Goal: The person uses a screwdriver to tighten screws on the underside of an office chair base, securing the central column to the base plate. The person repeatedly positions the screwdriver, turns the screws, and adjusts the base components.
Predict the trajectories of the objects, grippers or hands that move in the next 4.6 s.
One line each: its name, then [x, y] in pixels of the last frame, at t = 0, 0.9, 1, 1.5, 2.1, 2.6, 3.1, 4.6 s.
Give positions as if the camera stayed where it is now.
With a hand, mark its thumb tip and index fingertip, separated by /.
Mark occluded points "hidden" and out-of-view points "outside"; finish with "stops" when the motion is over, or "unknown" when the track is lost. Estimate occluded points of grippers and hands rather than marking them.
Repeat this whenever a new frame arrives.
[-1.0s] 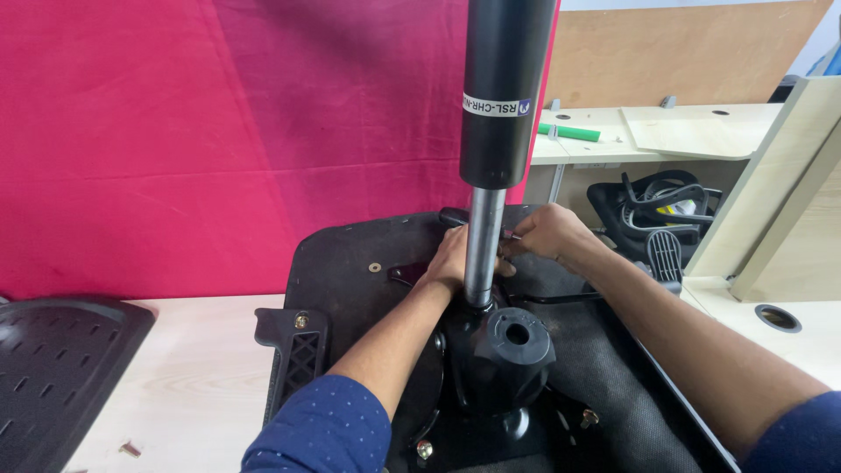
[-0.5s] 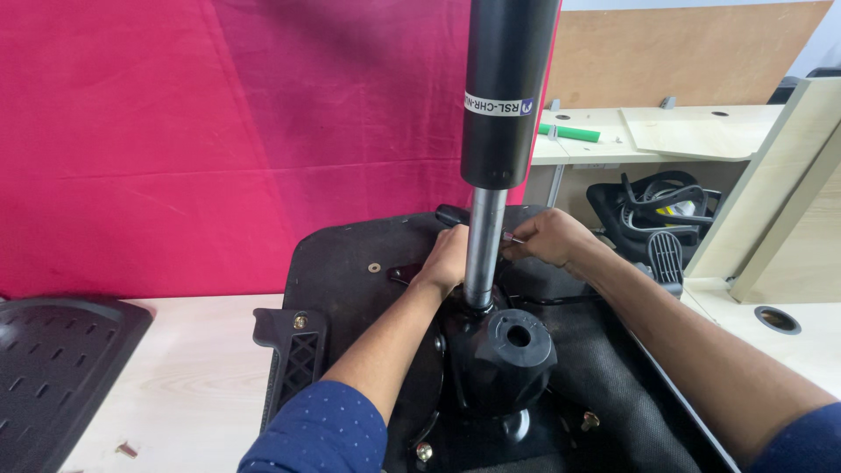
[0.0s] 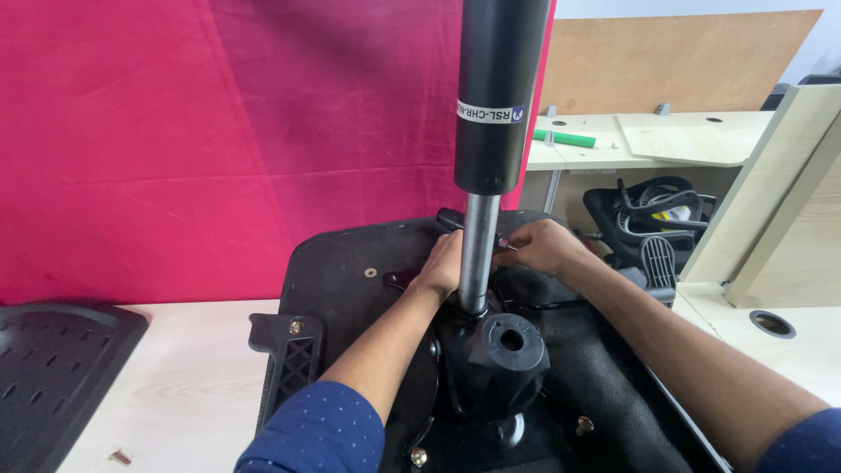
black-handled screwdriver: [502, 243] [529, 164] [530, 156] [531, 152] [530, 149] [528, 151] [518, 168] [551, 155]
left hand: [492, 249]/[493, 253] [503, 268]/[493, 257] [502, 269]/[491, 258] [503, 268]/[489, 257] [503, 270]/[485, 258] [503, 269]/[492, 257] [506, 267]/[502, 259] [501, 263]/[494, 256]
right hand: [496, 262]/[501, 252] [529, 173]/[514, 186] [526, 173]/[511, 178] [520, 177]/[500, 163] [518, 180]/[497, 171] [517, 182]/[507, 177] [509, 200]/[509, 193] [534, 185]/[532, 175]

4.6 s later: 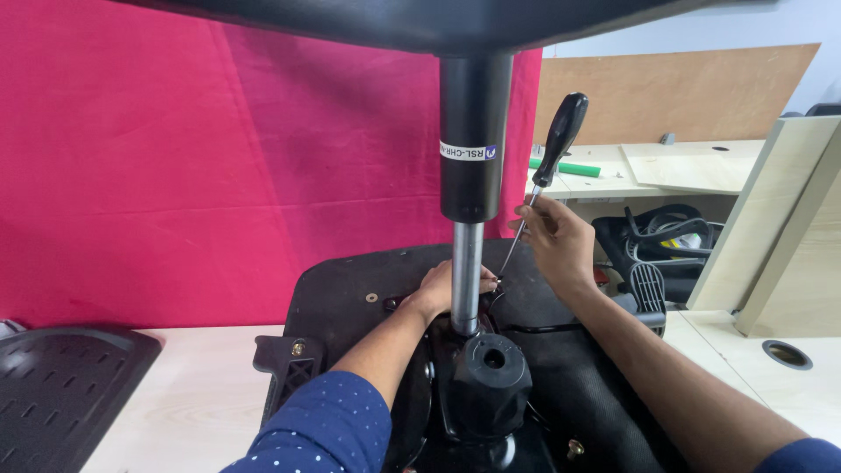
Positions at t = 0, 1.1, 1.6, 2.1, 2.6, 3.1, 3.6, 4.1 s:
black-handled screwdriver: [540, 184] [545, 184] [532, 186] stops
right hand: [525, 212]/[523, 202] [527, 212]/[526, 202] [519, 215]/[516, 206] [514, 217]/[515, 209] stops

